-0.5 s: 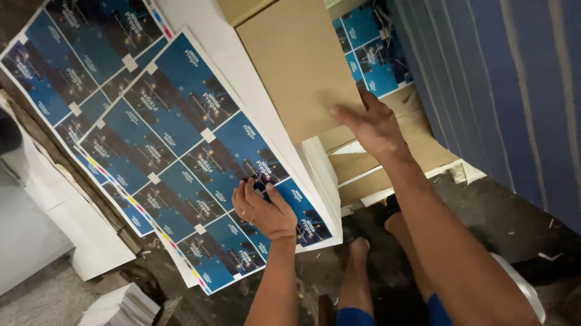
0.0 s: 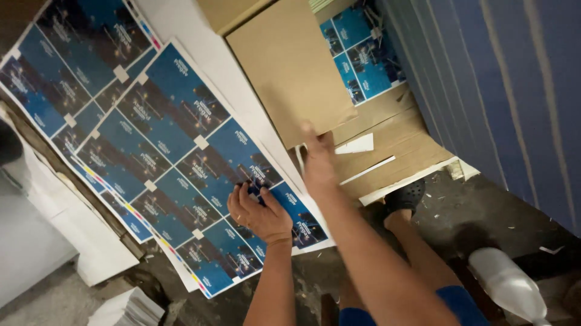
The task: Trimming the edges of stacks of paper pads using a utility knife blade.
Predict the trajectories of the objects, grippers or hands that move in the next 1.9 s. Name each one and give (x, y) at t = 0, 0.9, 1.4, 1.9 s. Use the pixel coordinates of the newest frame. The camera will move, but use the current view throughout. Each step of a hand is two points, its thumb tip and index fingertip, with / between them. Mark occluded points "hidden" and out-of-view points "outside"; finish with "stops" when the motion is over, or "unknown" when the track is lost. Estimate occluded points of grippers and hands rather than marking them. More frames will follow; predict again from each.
brown-covered paper pad stack: (290, 71) (364, 138) (493, 210) outside
left hand: (263, 188)/(243, 185) (273, 190)/(260, 186) unknown
right hand: (308, 124)/(314, 117) (381, 181)/(396, 163) unknown

